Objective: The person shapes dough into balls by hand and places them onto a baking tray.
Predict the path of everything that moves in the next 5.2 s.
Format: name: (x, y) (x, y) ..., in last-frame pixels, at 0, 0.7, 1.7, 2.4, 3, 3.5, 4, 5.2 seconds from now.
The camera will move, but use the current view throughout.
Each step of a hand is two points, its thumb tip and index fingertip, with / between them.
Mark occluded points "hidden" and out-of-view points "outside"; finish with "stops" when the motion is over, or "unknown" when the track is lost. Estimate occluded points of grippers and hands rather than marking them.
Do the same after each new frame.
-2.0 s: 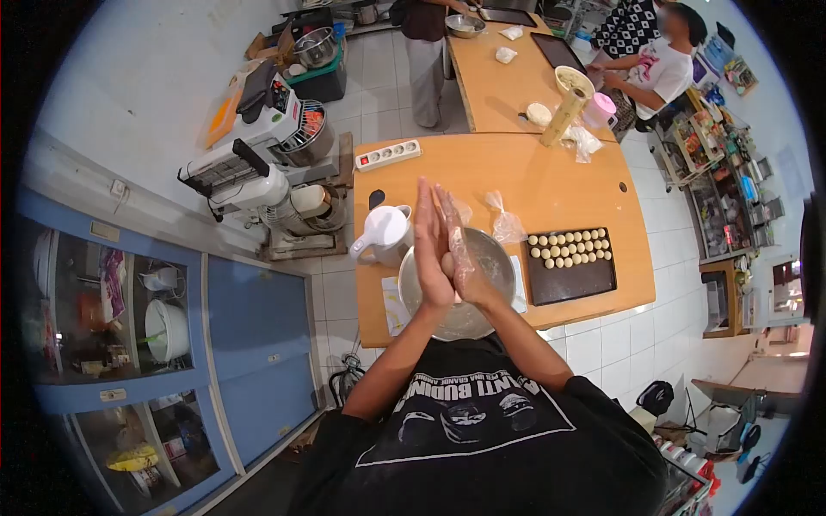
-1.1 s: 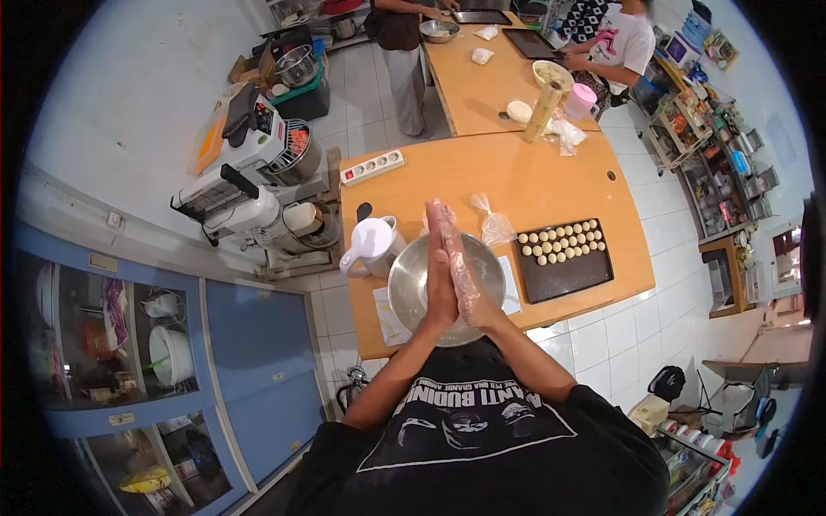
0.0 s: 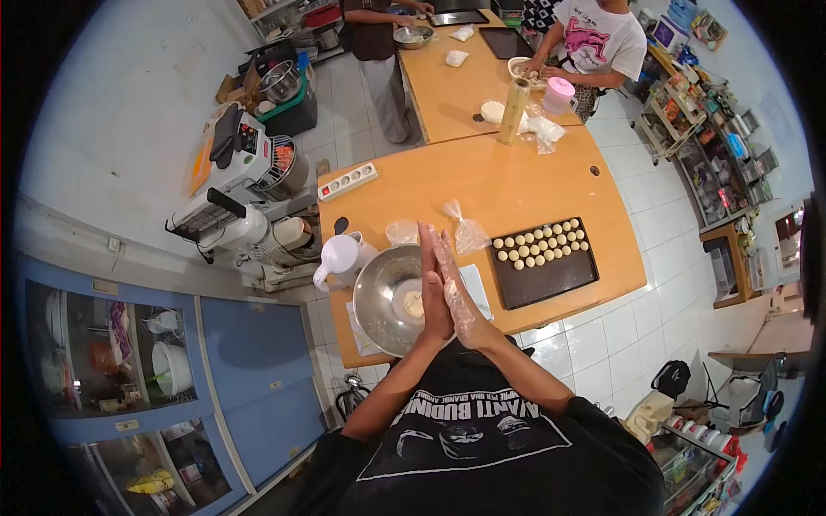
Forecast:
left hand: (427, 276)/(419, 227) (497, 293)/(469, 238) (485, 291)/(464, 248) (518, 345)/(490, 279) (491, 324)/(471, 270) (504, 324)/(468, 260) (502, 341)/(466, 269) (439, 289)/(482, 261)
right hand: (445, 287)/(432, 238) (500, 273)/(479, 229) (525, 314)/(498, 268) (514, 301)/(489, 258) (521, 314)/(494, 267) (504, 320)/(481, 260) (543, 313)/(485, 258) (495, 327)/(487, 316)

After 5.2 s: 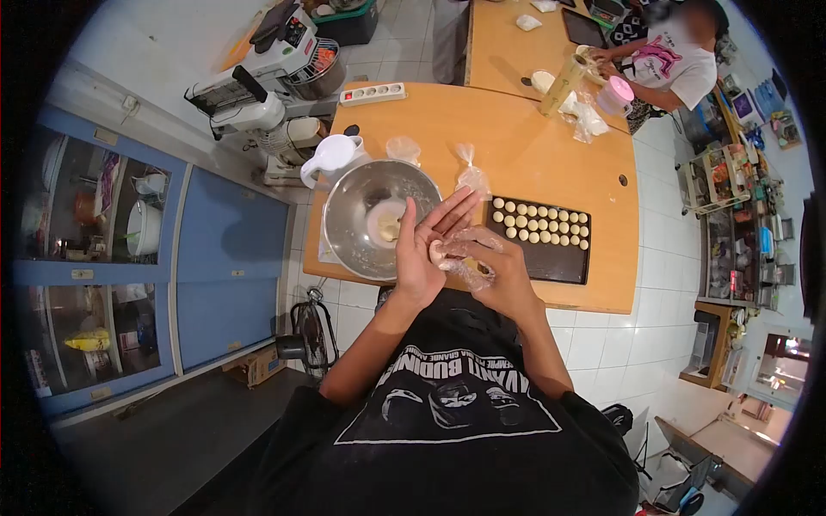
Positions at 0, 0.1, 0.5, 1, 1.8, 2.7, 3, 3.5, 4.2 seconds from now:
small piece of pale dough: (438, 252) (436, 251) (422, 252) (396, 253) (333, 228) (339, 229) (343, 223) stops
left hand: (406, 198)/(465, 190) (402, 198)/(462, 188) (398, 198)/(448, 178) (371, 199)/(426, 175) (313, 172)/(363, 162) (312, 171)/(372, 161) (329, 170)/(382, 163) (345, 174)/(394, 177) (343, 172)/(395, 170)
right hand: (452, 265)/(446, 248) (452, 261)/(447, 246) (432, 259)/(438, 242) (397, 252)/(443, 186) (338, 246)/(327, 219) (341, 245)/(341, 219) (360, 230)/(358, 209) (357, 238)/(360, 222) (341, 230)/(395, 155)

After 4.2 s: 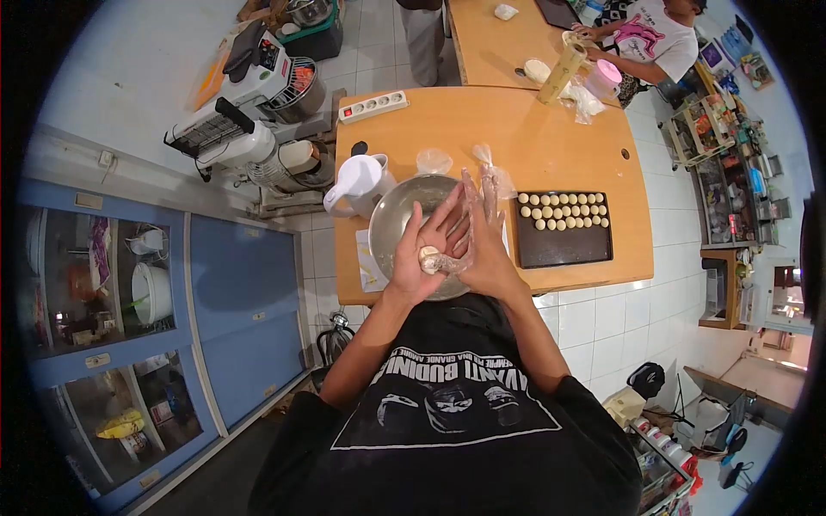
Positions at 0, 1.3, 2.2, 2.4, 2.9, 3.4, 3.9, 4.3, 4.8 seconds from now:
left hand: (415, 201)/(463, 190) (393, 193)/(451, 187) (396, 192)/(438, 194) (381, 192)/(437, 175) (391, 200)/(437, 173) (387, 201)/(436, 180) (394, 199)/(434, 178) (393, 215)/(431, 189) (371, 225)/(415, 162)
right hand: (423, 263)/(466, 175) (435, 273)/(423, 237) (426, 282)/(411, 247) (424, 265)/(422, 209) (416, 253)/(462, 187) (422, 241)/(473, 178) (416, 254)/(456, 190) (396, 225)/(421, 161) (434, 207)/(433, 146)

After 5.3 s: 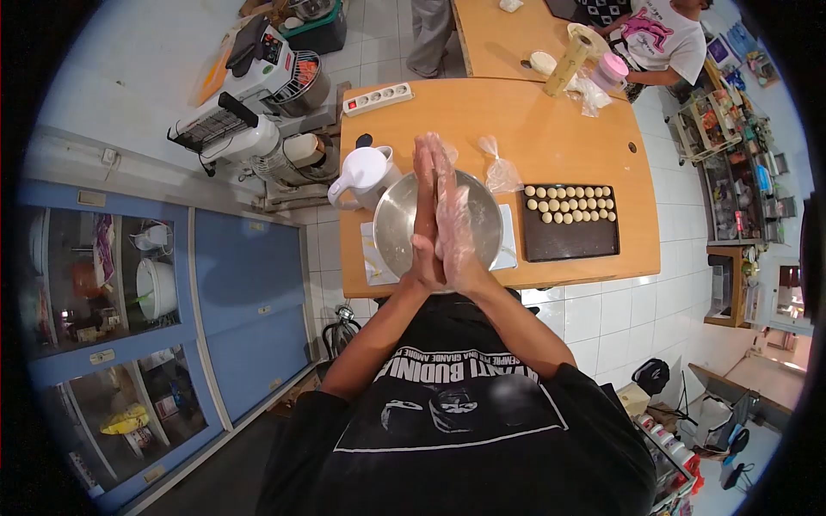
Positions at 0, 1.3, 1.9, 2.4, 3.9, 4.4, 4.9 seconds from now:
small piece of pale dough: hidden hidden (410, 222) (414, 244) (427, 256) (427, 253) (420, 251)
left hand: (397, 253)/(408, 148) (422, 203)/(413, 140) (374, 172)/(419, 145) (383, 191)/(433, 166) (368, 209)/(445, 177) (375, 203)/(447, 175) (385, 200)/(439, 183)
right hand: (445, 206)/(436, 145) (481, 180)/(444, 140) (427, 228)/(422, 185) (418, 264)/(414, 230) (423, 253)/(479, 197) (430, 244)/(477, 195) (426, 271)/(419, 235)

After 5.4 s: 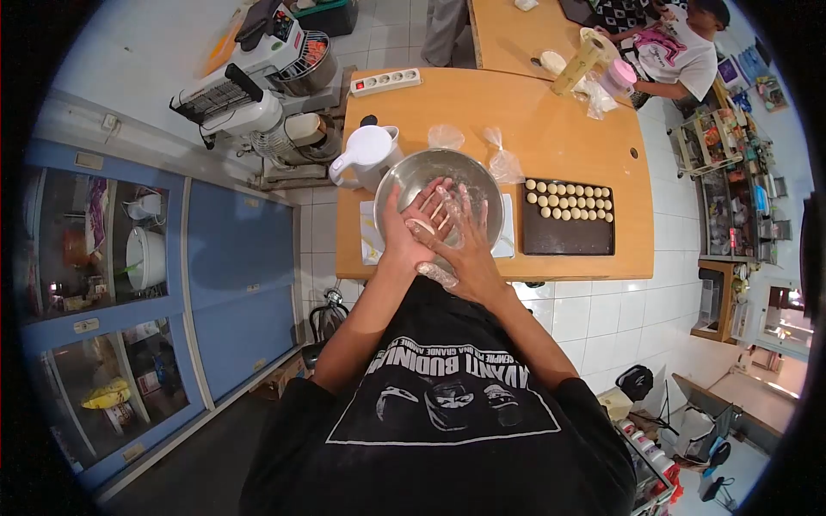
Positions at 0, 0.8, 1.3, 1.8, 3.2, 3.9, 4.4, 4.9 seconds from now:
small piece of pale dough: (419, 230) (441, 212) (436, 231) (437, 238) (436, 196) stops
left hand: (396, 182)/(441, 179) (436, 217)/(437, 197) (431, 238)/(438, 227) (436, 248)/(439, 233) (426, 197)/(437, 187) (428, 203)/(436, 191) stops
right hand: (419, 268)/(411, 227) (446, 230)/(447, 204) (447, 250)/(442, 222) (456, 248)/(444, 224) (454, 208)/(452, 190) stops

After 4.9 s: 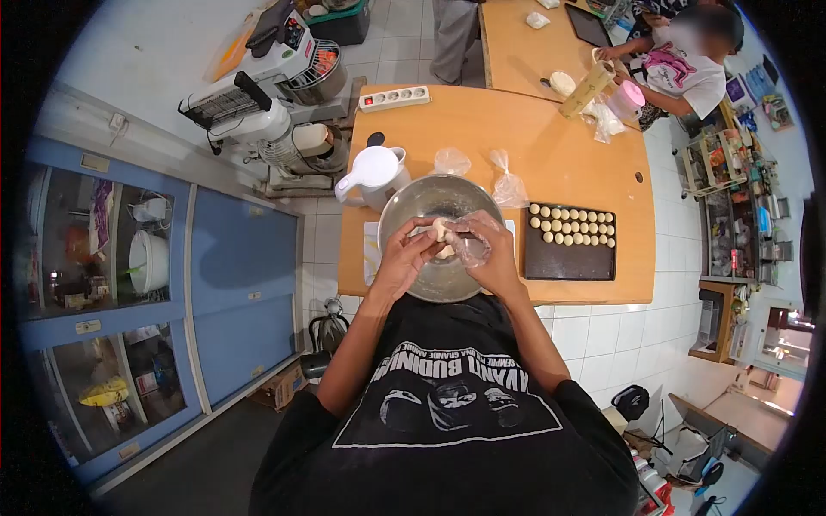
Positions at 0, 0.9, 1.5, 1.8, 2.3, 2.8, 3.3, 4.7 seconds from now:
small piece of pale dough: (440, 230) (442, 234) (442, 235) (443, 239) (442, 239) (440, 241) (441, 244) (435, 247)
left hand: (431, 232)/(435, 221) (432, 234)/(437, 227) (434, 239)/(441, 225) (434, 237)/(442, 230) (431, 236)/(442, 237) (425, 237)/(438, 235) (424, 240)/(442, 245) (420, 239)/(433, 238)
right hand: (453, 240)/(454, 228) (456, 242)/(452, 230) (457, 244)/(455, 229) (455, 250)/(451, 233) (456, 245)/(452, 229) (456, 250)/(450, 233) (459, 255)/(450, 234) (458, 261)/(455, 241)

